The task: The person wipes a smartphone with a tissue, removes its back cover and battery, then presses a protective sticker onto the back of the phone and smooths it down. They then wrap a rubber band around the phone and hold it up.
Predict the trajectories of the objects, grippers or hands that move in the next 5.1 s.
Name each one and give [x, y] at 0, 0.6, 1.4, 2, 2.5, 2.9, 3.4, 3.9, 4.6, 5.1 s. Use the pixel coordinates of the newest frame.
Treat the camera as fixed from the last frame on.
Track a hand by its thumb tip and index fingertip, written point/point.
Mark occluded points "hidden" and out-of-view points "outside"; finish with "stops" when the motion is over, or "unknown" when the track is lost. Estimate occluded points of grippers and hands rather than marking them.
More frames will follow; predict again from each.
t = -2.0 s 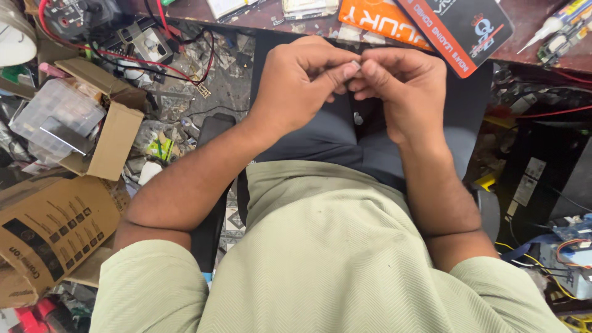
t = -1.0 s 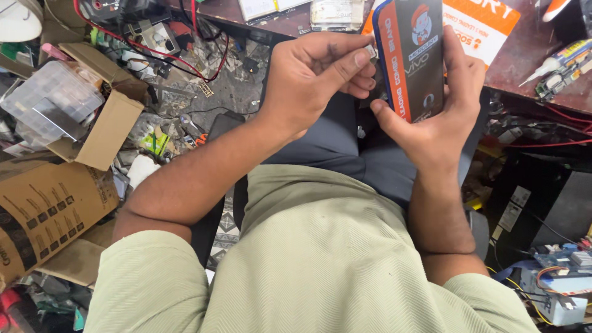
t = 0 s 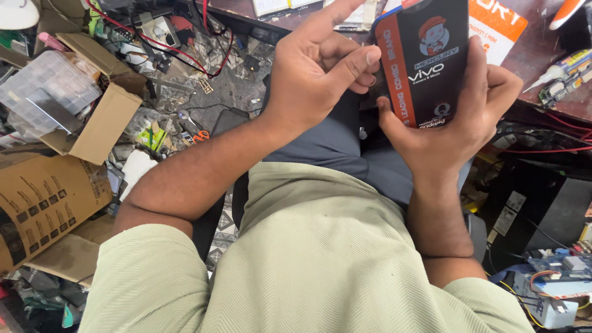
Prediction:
blue smartphone with black and orange screen film: [424, 63] [431, 66] [412, 80] [403, 66] [385, 41] [380, 56] [384, 49] [380, 65] [407, 103] [422, 101]
left hand: [372, 55]/[369, 5] [379, 79]/[391, 18] [383, 96]/[380, 52] [381, 74]/[383, 24] [347, 37]/outside [332, 10]/outside outside [312, 10]/[318, 12] [343, 45]/[355, 39] [432, 178]/[425, 146]
right hand: [395, 107]/[474, 48] [393, 115]/[469, 46] [385, 139]/[427, 59] [377, 114]/[454, 46] [418, 103]/[423, 60] [413, 111]/[421, 71] [434, 102]/[434, 65] [420, 120]/[416, 104] [367, 164]/[473, 82] [446, 126]/[467, 96]

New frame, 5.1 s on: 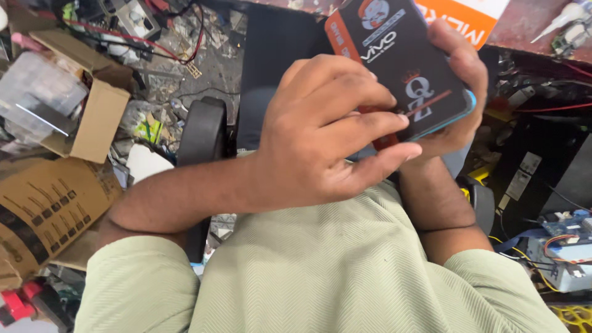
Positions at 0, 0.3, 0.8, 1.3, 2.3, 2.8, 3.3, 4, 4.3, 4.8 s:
blue smartphone with black and orange screen film: [398, 65] [402, 64] [404, 63] [405, 60] [417, 67] [435, 60] [386, 62] [380, 109] [383, 106] [405, 127]
left hand: [412, 155]/[400, 120] [411, 149]/[401, 130] [414, 131]/[407, 123] [410, 139]/[400, 128] [412, 148]/[402, 139] [402, 140]/[364, 58] [325, 77]/[316, 28] [333, 136]/[315, 92] [326, 136]/[325, 100] [342, 148]/[341, 121]
right hand: [432, 91]/[456, 51] [436, 88]/[464, 49] [434, 89]/[486, 37] [429, 91]/[506, 31] [414, 109]/[545, 35] [431, 130]/[569, 39] [421, 119]/[491, 36] [405, 161]/[489, 84] [396, 153]/[466, 74] [454, 101]/[446, 92]

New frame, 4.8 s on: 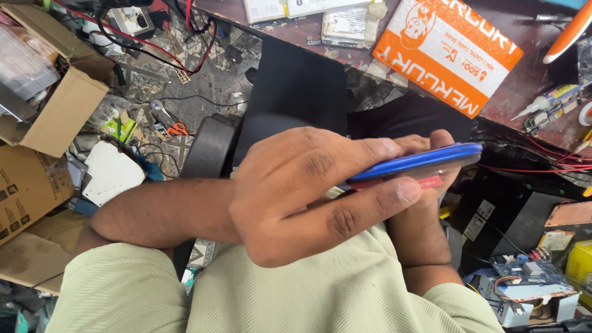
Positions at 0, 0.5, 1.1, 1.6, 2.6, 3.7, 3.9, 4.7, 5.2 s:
blue smartphone with black and orange screen film: [416, 173] [402, 132] [414, 155] [419, 158] [420, 170] [401, 164] [404, 161] [412, 118] [397, 107]
left hand: [393, 194]/[414, 176] [401, 138]/[397, 93] [406, 164]/[407, 121] [410, 170]/[413, 125] [393, 170]/[411, 139] [369, 155]/[395, 128] [359, 149]/[399, 118] [398, 124]/[395, 107] [395, 113]/[388, 92]
right hand: [446, 152]/[437, 143] [395, 162]/[406, 127] [403, 178]/[403, 146] [408, 185]/[402, 153] [404, 189]/[398, 162] [386, 183]/[386, 160] [391, 177]/[391, 153] [405, 135]/[406, 113] [399, 118]/[403, 95]

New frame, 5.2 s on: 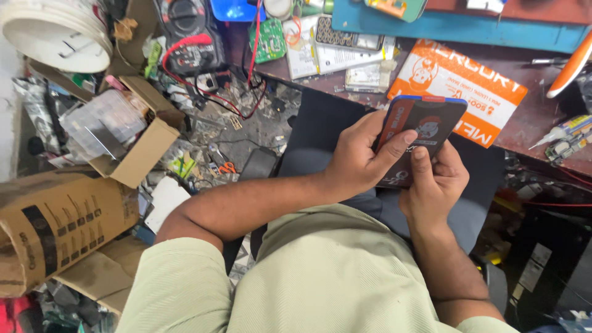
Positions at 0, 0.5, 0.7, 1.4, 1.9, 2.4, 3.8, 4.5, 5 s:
blue smartphone with black and orange screen film: [416, 139] [384, 136] [377, 136] [373, 110] [382, 129] [371, 102] [366, 114] [369, 124] [369, 123]
left hand: [411, 142]/[405, 126] [382, 147]/[378, 135] [377, 141]/[379, 118] [377, 116]/[371, 102] [383, 119]/[374, 124] [373, 97]/[373, 100] [358, 92]/[364, 103] [361, 97]/[357, 115] [362, 97]/[360, 115]
right hand: [420, 149]/[424, 129] [398, 146]/[396, 133] [391, 150]/[392, 126] [394, 133]/[391, 106] [474, 139]/[458, 127] [387, 159]/[397, 113] [374, 171]/[394, 122] [376, 165]/[394, 125] [378, 165]/[396, 124]

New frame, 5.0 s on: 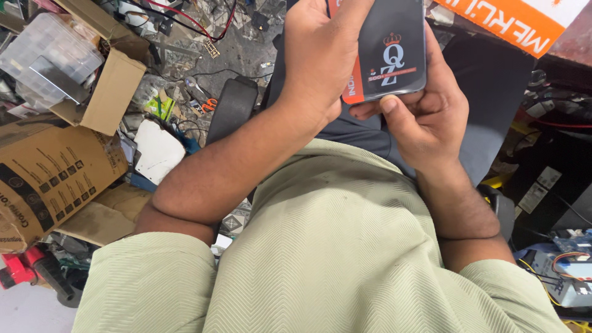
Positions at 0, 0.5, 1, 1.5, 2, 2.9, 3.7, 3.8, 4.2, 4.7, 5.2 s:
blue smartphone with black and orange screen film: [379, 30] [378, 29] [383, 32] [385, 26] [386, 9] [383, 16] [404, 30] [405, 31] [406, 36] [391, 24] [395, 28]
left hand: outside/[367, 17] outside/[361, 17] outside/[359, 34] outside/[357, 31] outside/[385, 10] [387, 3]/[384, 17] [418, 21]/[407, 30] [417, 24]/[407, 29] [422, 16]/[412, 20] [399, 6]/[389, 15] [404, 14]/[393, 23]
right hand: [389, 91]/[417, 28] [389, 88]/[416, 27] [393, 90]/[420, 30] [393, 89]/[420, 29] [389, 93]/[412, 27] [353, 112]/[408, 28] [397, 64]/[397, 37] [402, 54]/[398, 33] [453, 28]/outside [439, 38]/outside [436, 49]/outside

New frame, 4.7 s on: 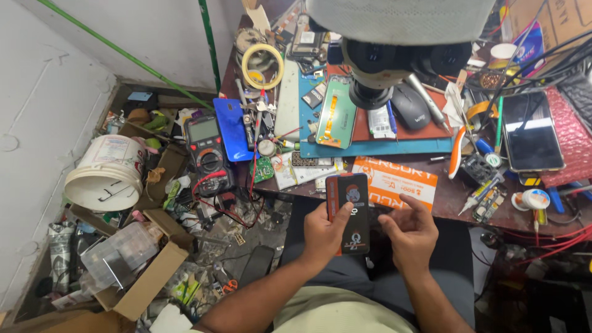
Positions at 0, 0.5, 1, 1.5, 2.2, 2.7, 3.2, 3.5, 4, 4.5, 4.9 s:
blue smartphone with black and orange screen film: [349, 214] [351, 215] [343, 219] [337, 222] [337, 221] [349, 226] [368, 224] [373, 219] [360, 219] [357, 240] [341, 220]
thin red rubber band: [280, 166] [280, 166] [280, 166] [280, 166] [280, 166] [280, 166] [280, 166] [280, 166] [280, 166] [308, 163] [331, 159]
left hand: [349, 205]/[348, 210] [352, 209]/[351, 213] [344, 214]/[342, 218] [339, 217]/[339, 220] [337, 216]/[338, 220] [352, 222]/[350, 227] [362, 218]/[361, 228] [358, 211]/[359, 210] [352, 205]/[346, 206] [355, 230]/[341, 229] [321, 192]/[338, 196]
right hand: [380, 219]/[399, 197] [379, 224]/[408, 197] [375, 229]/[401, 207] [368, 228]/[391, 208] [373, 230]/[384, 205] [362, 225]/[355, 222] [378, 224]/[371, 219] [379, 222]/[378, 220] [384, 227]/[373, 214] [289, 161]/[286, 159] [335, 167]/[338, 164]

